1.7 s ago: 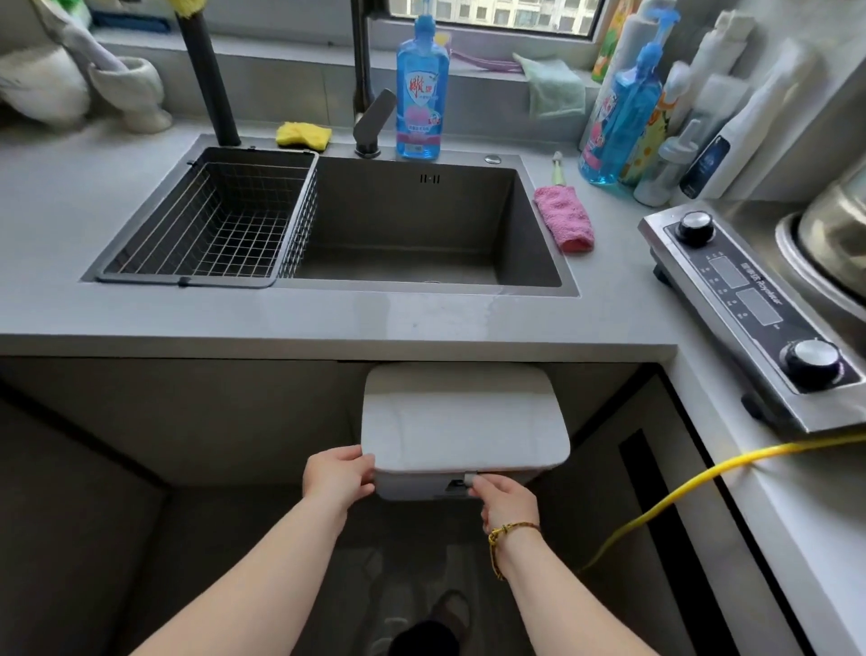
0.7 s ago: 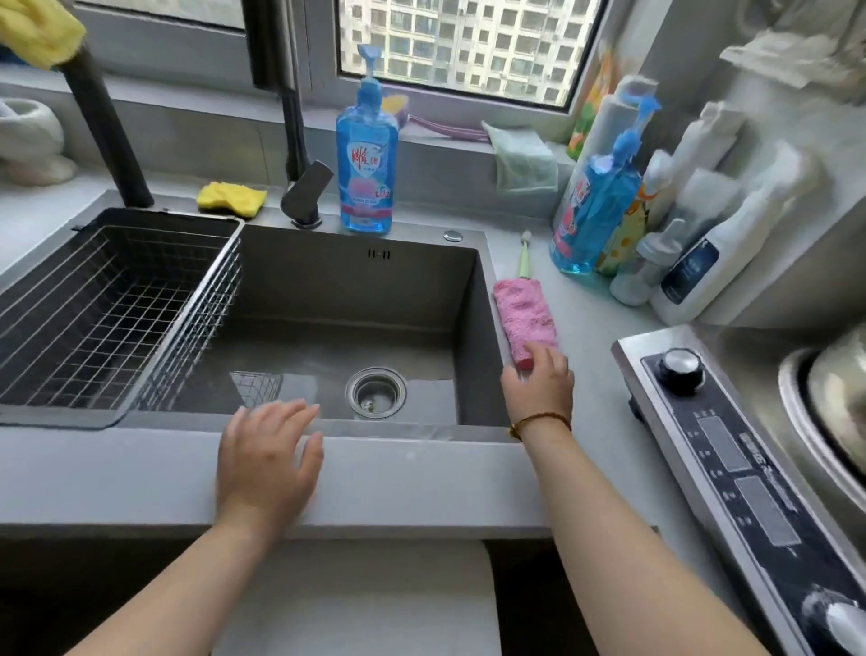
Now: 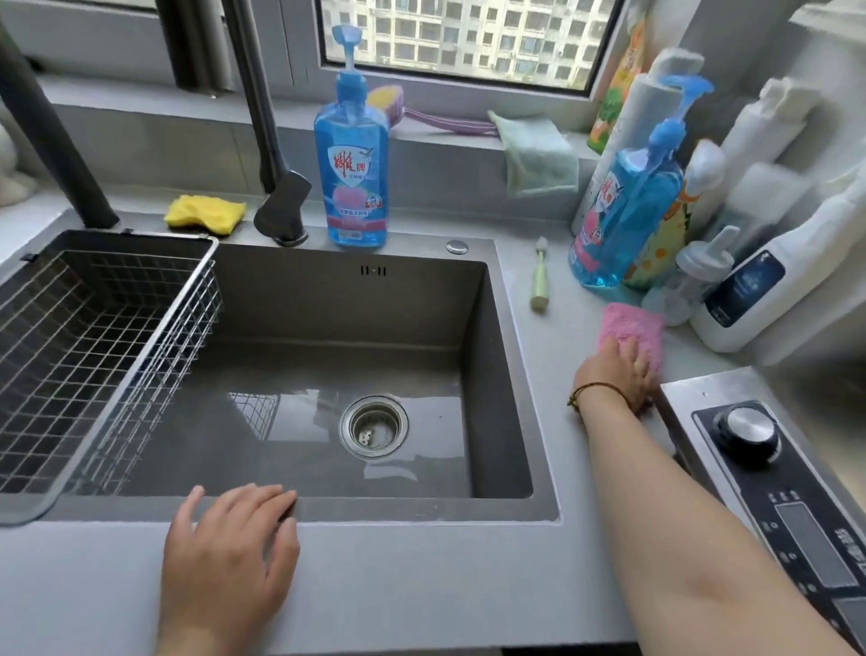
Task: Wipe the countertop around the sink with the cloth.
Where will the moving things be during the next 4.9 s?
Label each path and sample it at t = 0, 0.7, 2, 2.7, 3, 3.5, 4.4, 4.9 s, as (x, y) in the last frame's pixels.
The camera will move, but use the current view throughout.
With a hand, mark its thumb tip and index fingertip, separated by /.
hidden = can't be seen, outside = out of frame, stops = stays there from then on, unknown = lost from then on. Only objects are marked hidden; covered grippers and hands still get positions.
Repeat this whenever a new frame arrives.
pink cloth: (632, 338) (513, 339) (495, 531) (28, 557) (237, 529) (56, 537) outside outside
left hand: (287, 493)/(287, 500) (281, 506)/(285, 497) (106, 565)/(135, 498) outside/(52, 476) outside/(54, 521) outside/(43, 492) outside outside
right hand: (600, 358)/(612, 336) (516, 364)/(496, 339) (490, 541)/(497, 487) (79, 625)/(132, 568) (280, 523)/(318, 457) (137, 591)/(165, 511) outside outside

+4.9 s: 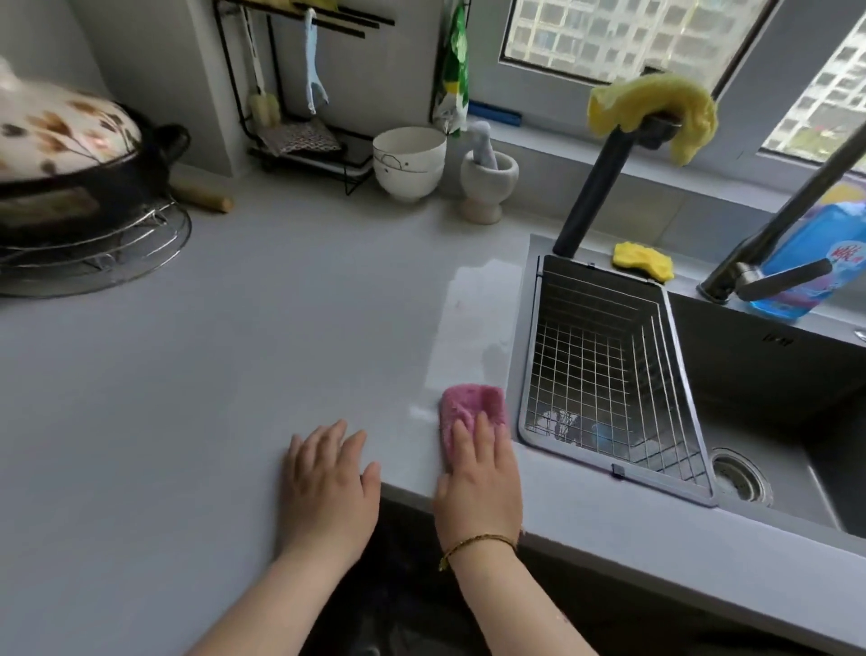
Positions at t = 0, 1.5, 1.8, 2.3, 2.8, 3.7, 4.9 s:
pink cloth: (472, 418) (409, 246) (297, 317) (381, 332) (433, 292) (444, 231) (696, 287)
left hand: (370, 488)/(355, 483) (209, 380)/(189, 377) (211, 378)/(190, 378) (297, 369)/(289, 366) (368, 298)/(355, 295) (363, 298)/(346, 301) (643, 253)/(650, 240)
right hand: (432, 466)/(453, 407) (402, 265)/(401, 239) (326, 343)/(308, 334) (400, 376)/(386, 345) (443, 334)/(434, 306) (433, 252)/(431, 227) (719, 296)/(710, 277)

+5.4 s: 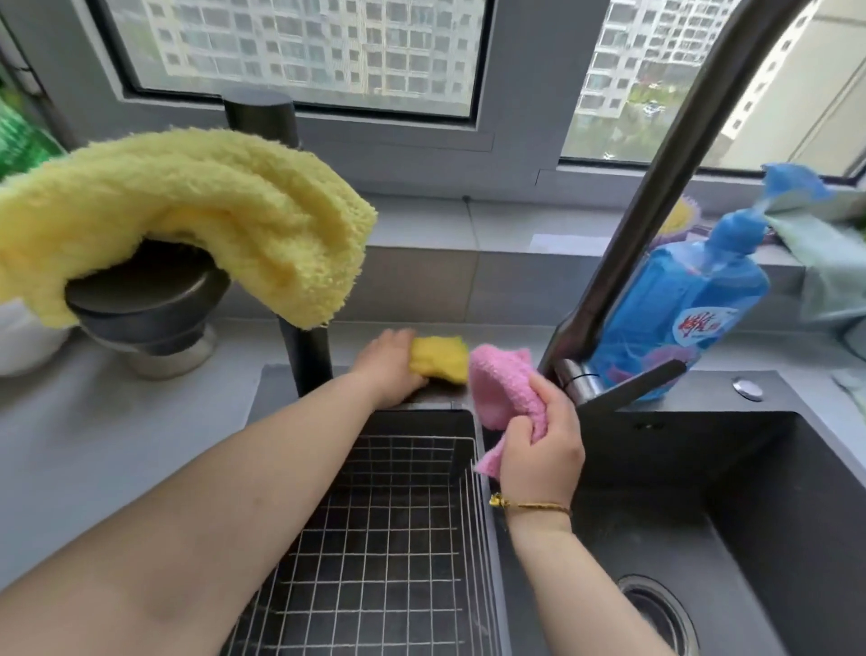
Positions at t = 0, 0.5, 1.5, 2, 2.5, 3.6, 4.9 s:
pink cloth: (505, 395) (474, 348) (378, 375) (503, 385) (537, 441) (831, 465) (633, 385)
yellow sponge: (436, 358) (409, 302) (406, 305) (425, 368) (416, 367) (436, 368) (436, 368)
blue dish soap pump bottle: (677, 311) (677, 311) (677, 311) (677, 311) (677, 311) (692, 320) (675, 267)
left hand: (427, 372)/(414, 327) (398, 317)/(370, 274) (395, 327)/(384, 280) (406, 372)/(409, 329) (454, 418)/(461, 390) (772, 289)/(731, 218) (754, 142)/(770, 139)
right hand: (524, 417)/(523, 373) (474, 378)/(468, 354) (390, 395)/(371, 358) (509, 407)/(485, 383) (556, 468)/(532, 425) outside/(851, 437) (644, 408)/(618, 362)

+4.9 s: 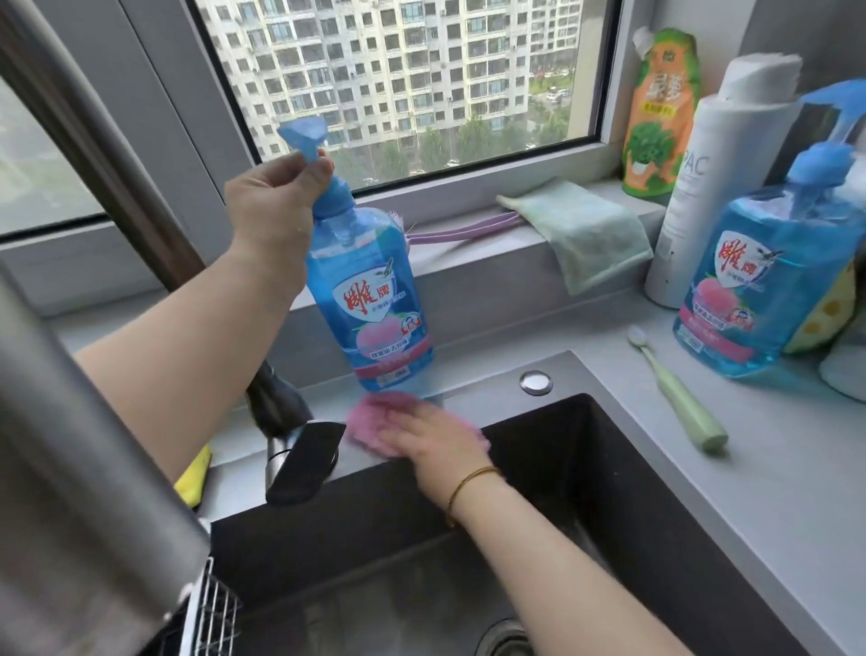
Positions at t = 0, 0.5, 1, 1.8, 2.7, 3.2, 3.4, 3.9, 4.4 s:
pink cloth: (394, 425) (442, 415) (439, 468) outside outside outside outside outside outside
blue dish soap pump bottle: (368, 295) (357, 316) (375, 324) stops
left hand: (330, 158)/(328, 154) (336, 179)/(333, 181) (346, 197)/(343, 204) outside/(541, 643) outside outside outside outside unknown
right hand: (410, 447)/(373, 405) (416, 439)/(397, 390) (457, 492)/(426, 462) outside outside outside outside outside unknown

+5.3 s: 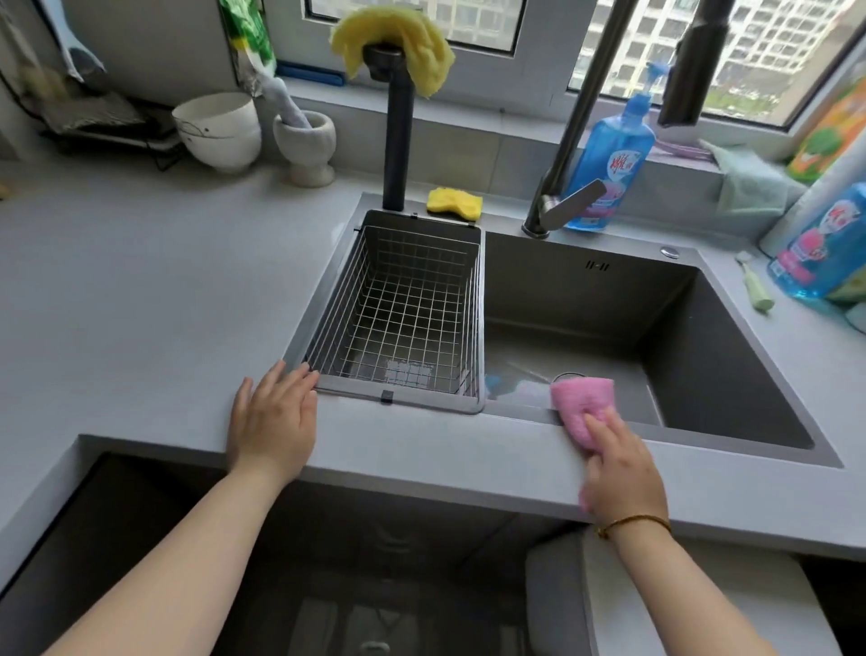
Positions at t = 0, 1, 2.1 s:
pink cloth: (585, 408) (805, 405) (817, 348)
left hand: (310, 389)/(315, 360) (782, 393)/(786, 390) (796, 336)/(771, 307)
right hand: (592, 441)/(578, 409) outside/(812, 389) (822, 347)/(814, 324)

